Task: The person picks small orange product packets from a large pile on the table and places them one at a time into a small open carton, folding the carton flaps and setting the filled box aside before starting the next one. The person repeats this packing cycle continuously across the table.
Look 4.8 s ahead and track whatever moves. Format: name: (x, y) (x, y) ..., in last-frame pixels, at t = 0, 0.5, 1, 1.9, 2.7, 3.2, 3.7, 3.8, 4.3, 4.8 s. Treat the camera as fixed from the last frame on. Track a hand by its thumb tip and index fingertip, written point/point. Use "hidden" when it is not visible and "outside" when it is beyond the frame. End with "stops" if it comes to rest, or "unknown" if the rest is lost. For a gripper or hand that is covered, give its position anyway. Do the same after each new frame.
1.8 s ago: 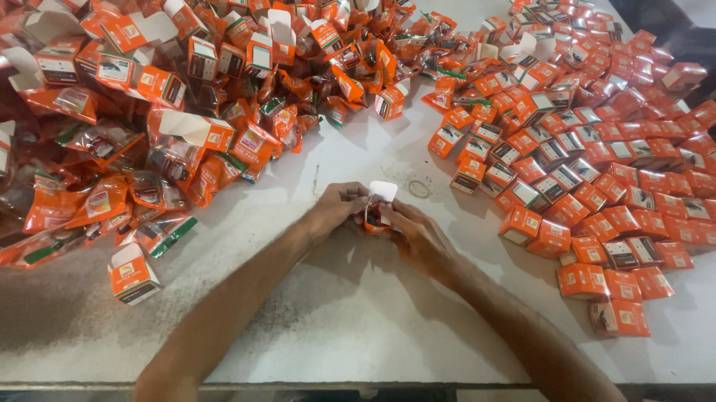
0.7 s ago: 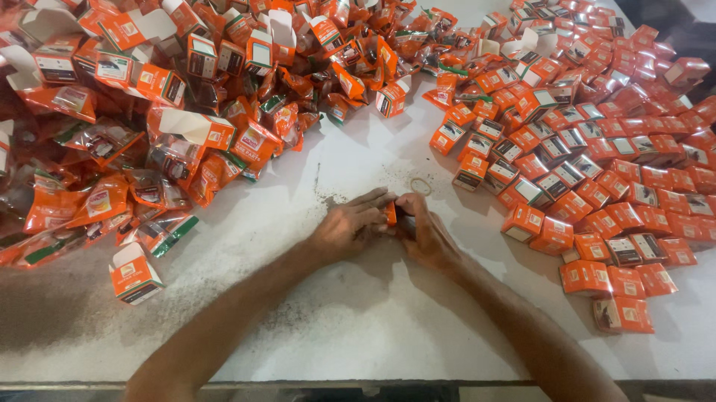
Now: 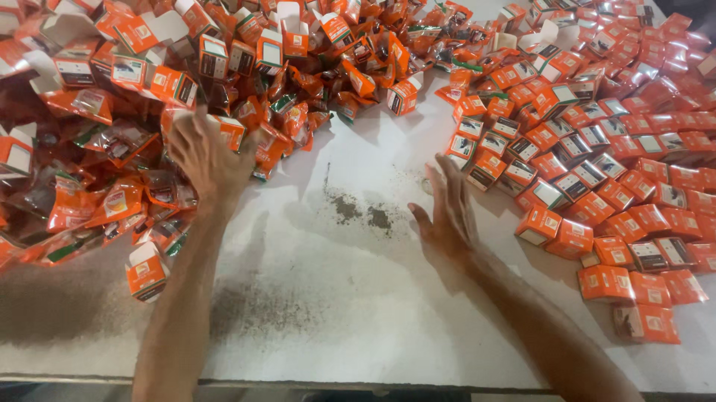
small orange carton: (216, 131) (386, 215) (383, 216) (393, 210) (387, 215) (385, 214) (389, 219) (392, 220) stops
orange product packet: (270, 148) (270, 148) (286, 153) (391, 212) (385, 214) (385, 215) hidden hidden hidden hidden
left hand: (255, 134)/(204, 109) (361, 206)/(366, 173) (296, 164)/(294, 149) (396, 209)/(396, 196) (384, 212)/(389, 197) (374, 204)/(382, 205) (381, 212)/(387, 203) (385, 228)/(391, 209) (385, 236)/(383, 225) (380, 200)/(395, 169)
right hand: (414, 207)/(432, 165) (390, 231)/(393, 198) (385, 233)/(392, 199) (396, 230)/(394, 200) (391, 236)/(390, 201) (389, 233)/(403, 199) (390, 236)/(393, 216) (396, 238)/(398, 210) (395, 239)/(407, 208) (384, 242)/(390, 199)

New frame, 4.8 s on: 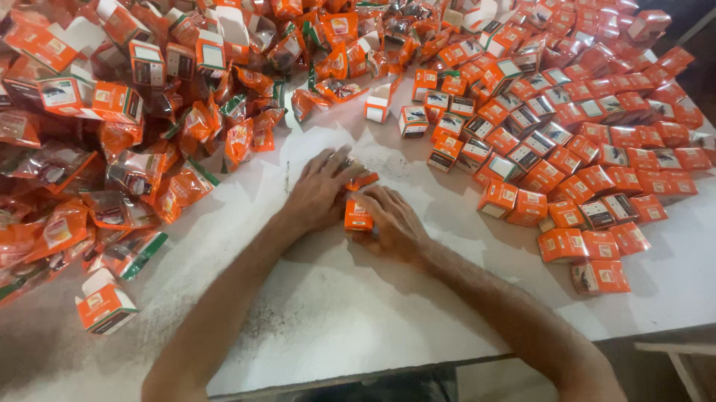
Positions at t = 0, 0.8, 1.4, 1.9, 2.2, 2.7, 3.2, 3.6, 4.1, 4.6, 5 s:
small orange carton: (359, 213) (434, 151) stops
small orange carton: (378, 104) (374, 93) (362, 187) (366, 206) (365, 207) (364, 206) (361, 209) (373, 213) (377, 210) (389, 173) (435, 144)
orange product packet: (356, 176) (342, 184) (376, 210) (367, 205) (365, 207) (366, 205) hidden hidden hidden hidden hidden
left hand: (345, 192)/(355, 160) (346, 194)/(336, 171) (365, 217)/(372, 195) (374, 218)/(368, 206) (370, 202)/(368, 190) (363, 198)/(355, 194) (364, 198)/(359, 200) (366, 219)/(378, 198) (369, 225)/(368, 214) (353, 210)/(350, 190) (242, 55)/(195, 1)
right hand: (353, 234)/(353, 191) (348, 129)/(371, 86) (370, 224)/(366, 200) (379, 227)/(375, 187) (380, 230)/(376, 188) (380, 226)/(379, 188) (378, 227)/(369, 205) (383, 223)/(394, 196) (382, 223)/(392, 193) (386, 184)/(395, 152) (427, 161)/(438, 124)

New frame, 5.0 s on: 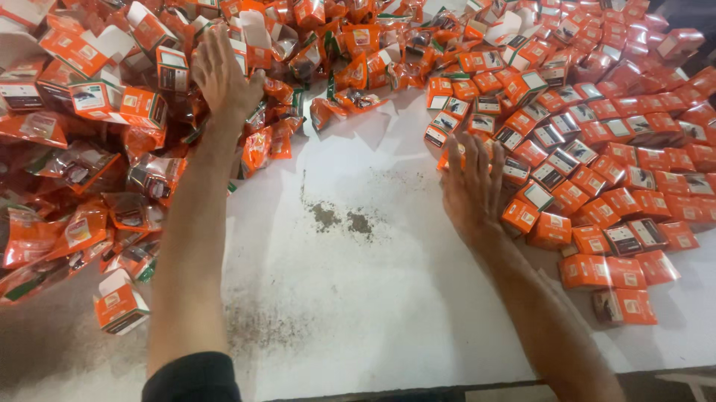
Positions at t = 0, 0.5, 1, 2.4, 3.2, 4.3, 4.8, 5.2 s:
small orange carton: (453, 159) (475, 175) stops
small orange carton: (234, 56) (394, 195) (386, 215) (377, 221) (379, 216) (372, 222) (370, 219) (380, 226)
orange product packet: (256, 150) (256, 150) (277, 157) (372, 219) (375, 212) hidden hidden hidden
left hand: (263, 63)/(221, 10) (390, 199)/(393, 181) (277, 198)/(288, 166) (362, 208)/(361, 204) (381, 221)/(376, 208) (361, 215)/(362, 198) (365, 213)/(368, 199) (379, 239)/(379, 217)
right hand: (443, 174)/(455, 138) (374, 222)/(402, 164) (377, 227)/(375, 188) (378, 248)/(392, 190) (382, 245)/(402, 184) (381, 244)/(370, 210) (385, 242)/(384, 213) (392, 245)/(389, 223)

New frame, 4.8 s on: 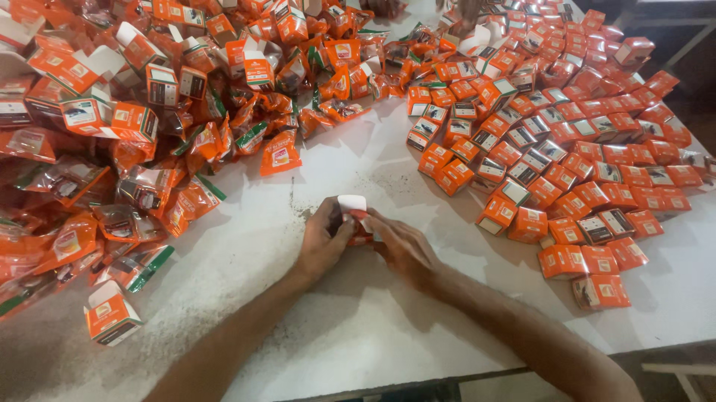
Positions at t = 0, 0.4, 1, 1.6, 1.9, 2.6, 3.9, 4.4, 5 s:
small orange carton: (356, 223) (365, 229) (373, 232) (415, 179) (454, 156) stops
small orange carton: (258, 70) (258, 70) (258, 70) (258, 70) (258, 70) (268, 71) (369, 230) (368, 233) (354, 234)
orange product packet: (280, 153) (280, 153) (280, 153) (280, 153) (280, 153) (280, 153) (359, 232) (360, 231) (350, 233)
left hand: (351, 219)/(353, 206) (366, 243)/(365, 222) (364, 248)/(362, 240) (343, 235)/(351, 209) (341, 234)/(343, 209) (284, 85)/(260, 52) (357, 258)/(368, 251) (358, 233)/(357, 217) (349, 224)/(350, 221)
right hand: (372, 247)/(369, 218) (379, 249)/(374, 228) (374, 248)/(380, 210) (404, 194)/(404, 166) (452, 168)/(454, 136) (386, 212)/(390, 171) (364, 260)/(360, 232) (364, 256)/(352, 219) (362, 258)/(357, 225)

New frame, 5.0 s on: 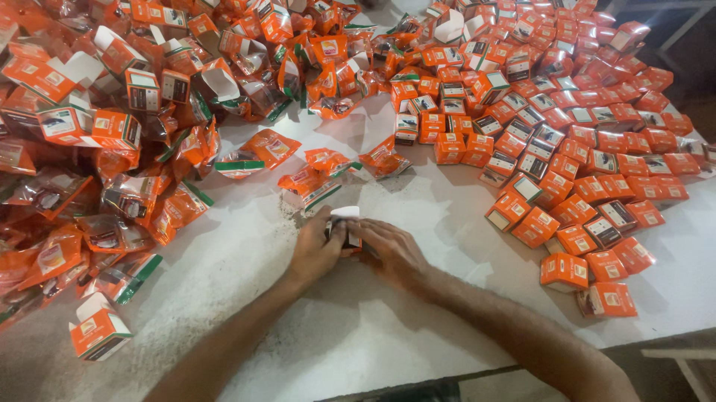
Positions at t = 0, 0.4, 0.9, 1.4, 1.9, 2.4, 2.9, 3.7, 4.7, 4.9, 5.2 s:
small orange carton: (348, 233) (348, 239) (361, 235) (356, 234) (428, 160) stops
small orange carton: (349, 76) (349, 76) (349, 76) (349, 76) (349, 76) (353, 66) (361, 112) (377, 206) (368, 230) (366, 230) (366, 224)
orange product packet: (329, 162) (329, 162) (329, 162) (329, 162) (329, 162) hidden hidden (327, 191) (364, 233) (364, 232) (361, 226)
orange product packet: (307, 186) (307, 186) (307, 186) (307, 186) (307, 186) (307, 186) (289, 199) (266, 215) stops
left hand: (343, 223)/(344, 220) (345, 227)/(345, 227) (348, 249)/(353, 228) (356, 261)/(350, 246) (338, 203)/(339, 180) (366, 82)/(354, 37) (368, 130)/(353, 98) (334, 202)/(326, 175) (372, 237)/(371, 225) (370, 234)/(368, 215) (365, 226)/(352, 210)
right hand: (357, 257)/(351, 224) (354, 257)/(351, 230) (367, 253)/(370, 220) (363, 257)/(362, 212) (383, 217)/(375, 184) (368, 227)/(365, 187) (387, 200)/(403, 167) (376, 218)/(379, 189) (364, 261)/(354, 218) (370, 256)/(359, 213) (364, 259)/(374, 194)

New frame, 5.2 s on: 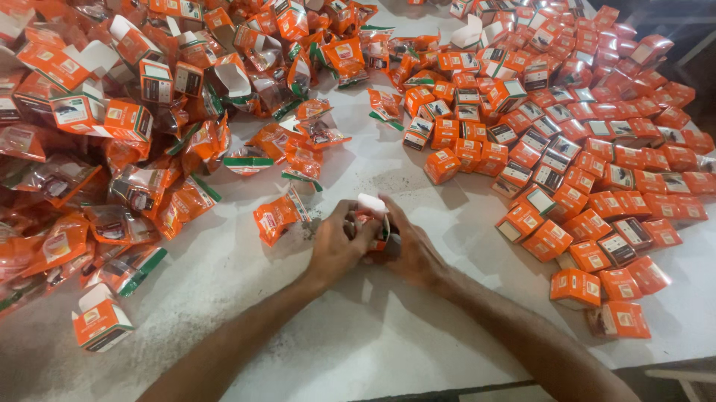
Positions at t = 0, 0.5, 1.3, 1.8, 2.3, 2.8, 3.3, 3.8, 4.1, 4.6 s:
small orange carton: (375, 227) (365, 233) (362, 228) (375, 230) (374, 231) (380, 231) (411, 150) stops
small orange carton: (128, 119) (128, 119) (128, 119) (128, 119) (128, 119) (128, 119) (128, 119) (153, 116) (373, 217) (362, 229)
small orange carton: (72, 114) (72, 114) (72, 114) (72, 114) (72, 114) (72, 114) (72, 114) (81, 143) (97, 141) (97, 141)
orange product packet: (279, 217) (279, 217) (279, 217) (279, 217) (279, 217) (279, 217) (279, 217) (279, 217) (279, 217) (321, 226)
left hand: (374, 228)/(361, 212) (366, 229)/(367, 220) (357, 221)/(362, 222) (371, 243)/(375, 219) (365, 236)/(369, 218) (366, 241)/(368, 234) (232, 123)/(203, 105) (177, 117)/(141, 90) (358, 256)/(380, 216) (323, 239)/(330, 218)
right hand: (371, 262)/(384, 197) (375, 253)/(376, 211) (375, 250)/(369, 221) (381, 248)/(382, 221) (377, 249)/(385, 221) (379, 247)/(385, 216) (396, 205)/(412, 160) (376, 216)/(390, 178) (369, 252)/(371, 204) (370, 250)/(366, 217)

